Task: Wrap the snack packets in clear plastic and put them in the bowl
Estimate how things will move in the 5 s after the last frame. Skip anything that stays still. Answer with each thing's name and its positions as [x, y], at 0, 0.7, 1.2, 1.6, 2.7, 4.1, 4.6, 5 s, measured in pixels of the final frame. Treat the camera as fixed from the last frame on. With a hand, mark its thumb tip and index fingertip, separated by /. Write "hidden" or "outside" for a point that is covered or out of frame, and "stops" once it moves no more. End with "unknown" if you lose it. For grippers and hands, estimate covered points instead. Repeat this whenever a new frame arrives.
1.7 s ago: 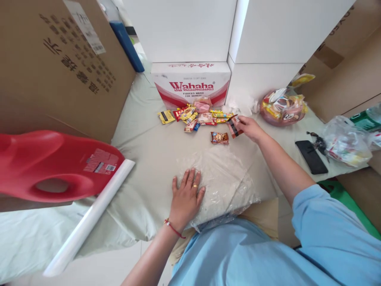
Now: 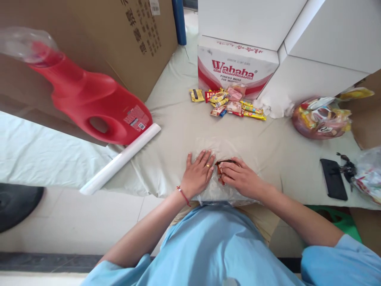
clear plastic sheet: [221, 171] [221, 171] [221, 171] [221, 171] [222, 160] [219, 163] [224, 162] [222, 162]
brown snack packet: [222, 170] [223, 166] [221, 168] [220, 163] [229, 162] stops
brown snack packet: [221, 175] [223, 173] [221, 173] [219, 167] [229, 167] hidden hidden hidden
left hand: [212, 168]/[217, 157] [213, 169]/[216, 157] [213, 168]/[216, 156] [211, 168]/[214, 155] [200, 166]/[206, 164] [223, 171]/[230, 164] [222, 165]/[224, 161] [221, 167]/[223, 161]
right hand: [227, 180]/[219, 181] [225, 176]/[221, 160] [224, 175]/[219, 161] [221, 170]/[218, 156] [245, 156]/[236, 160] [227, 157]/[230, 163] [237, 140]/[237, 138] [224, 145]/[224, 144]

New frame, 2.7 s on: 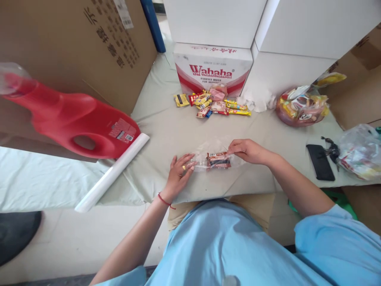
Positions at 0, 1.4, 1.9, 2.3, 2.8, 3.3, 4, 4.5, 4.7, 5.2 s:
clear plastic sheet: [215, 159] [214, 161] [218, 160] [216, 160] [214, 163] [209, 163] [205, 166] [207, 165] [217, 163] [222, 167]
brown snack packet: [218, 160] [219, 160] [218, 161] [219, 162] [210, 160] [205, 162] [206, 163] [206, 163] [213, 163] [220, 166]
left hand: [191, 168]/[197, 165] [213, 169]/[220, 162] [213, 164]/[215, 159] [212, 166]/[214, 160] [202, 169]/[210, 166] [195, 164]/[192, 162] [181, 166]/[178, 174] [198, 163]/[193, 164] [209, 160]/[211, 159] [220, 170]/[224, 162]
right hand: [232, 152]/[225, 157] [218, 155]/[222, 160] [226, 138]/[226, 136] [213, 144]/[213, 143] [213, 166]/[205, 162] [212, 170]/[201, 167] [210, 168]/[202, 169] unknown

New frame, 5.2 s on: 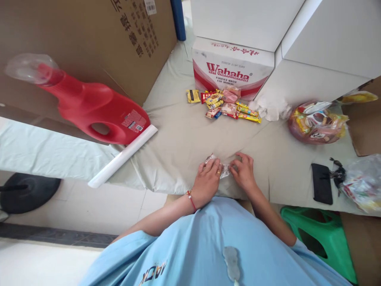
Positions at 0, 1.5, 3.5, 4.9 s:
clear plastic sheet: [221, 168] [217, 165] [327, 115] [327, 115]
brown snack packet: [219, 168] [217, 165] [327, 115] [327, 115]
left hand: [218, 174]/[224, 166] [213, 164]/[211, 158] [184, 170]/[185, 170] [192, 159]/[195, 160]
right hand: [231, 165]/[230, 164] [219, 156]/[212, 157] [313, 178]/[322, 183] [236, 144]/[234, 147]

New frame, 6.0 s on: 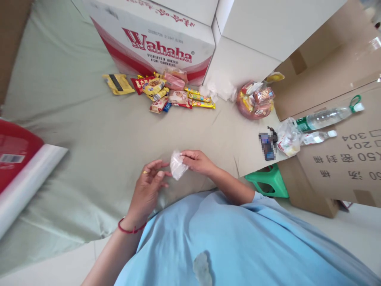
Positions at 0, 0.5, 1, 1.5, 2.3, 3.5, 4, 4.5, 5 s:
clear plastic sheet: [177, 165] [173, 164] [178, 166] [187, 162] [172, 158] [175, 168] [182, 165] [181, 170] [180, 174]
left hand: [165, 170]/[164, 167] [160, 171]/[158, 173] [164, 178]/[163, 169] [156, 169]/[155, 162] [149, 160]/[153, 163] [125, 162]/[129, 166] [166, 173]/[163, 173] [161, 170]/[162, 171] [134, 172]/[144, 177]
right hand: [176, 159]/[175, 160] [182, 156]/[187, 157] [187, 160]/[187, 157] [199, 150]/[200, 148] [193, 157]/[191, 160] [199, 151]/[199, 151] [200, 153]/[201, 154] [193, 173]/[189, 159] [204, 160]/[204, 160]

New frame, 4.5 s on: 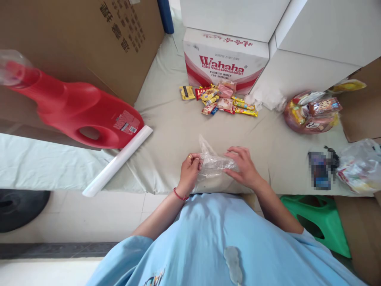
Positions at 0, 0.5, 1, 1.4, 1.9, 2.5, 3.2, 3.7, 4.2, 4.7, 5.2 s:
clear plastic sheet: [214, 163] [213, 166] [210, 161] [211, 164] [207, 150] [209, 143] [226, 136] [221, 138] [215, 151] [217, 147] [214, 150]
left hand: [199, 158]/[200, 159] [183, 153]/[187, 160] [187, 160]/[192, 155] [192, 169]/[194, 158] [186, 145]/[183, 146] [188, 138]/[184, 141] [225, 131]/[216, 136] [200, 137]/[198, 139] [193, 159]/[204, 154] [197, 152]/[197, 159] [198, 155]/[196, 141]
right hand: [223, 169]/[223, 156] [236, 160]/[236, 161] [252, 168]/[251, 169] [220, 149]/[218, 145] [220, 144]/[222, 145] [230, 132]/[233, 135] [235, 135]/[234, 141] [241, 136]/[241, 141] [236, 139]/[237, 145] [244, 140]/[245, 143] [232, 135]/[229, 129]

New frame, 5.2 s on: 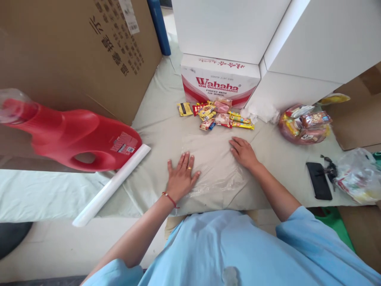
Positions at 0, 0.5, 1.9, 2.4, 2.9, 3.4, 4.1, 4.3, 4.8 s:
clear plastic sheet: [214, 164] [213, 168] [213, 168] [213, 168] [213, 168] [213, 168] [213, 178] [213, 177] [213, 172]
pale pink snack packet: [223, 119] hidden [210, 162] [213, 163] hidden hidden hidden hidden hidden
red snack packet: hidden [224, 124] [224, 124] [229, 121] [210, 164] [209, 161] [213, 173] stops
left hand: [198, 171]/[195, 156] [199, 173]/[196, 157] [199, 172]/[194, 156] [199, 173]/[194, 157] [199, 172]/[195, 157] [199, 172]/[194, 157] [196, 187]/[194, 170] [197, 207]/[198, 187] [188, 170]/[189, 173]

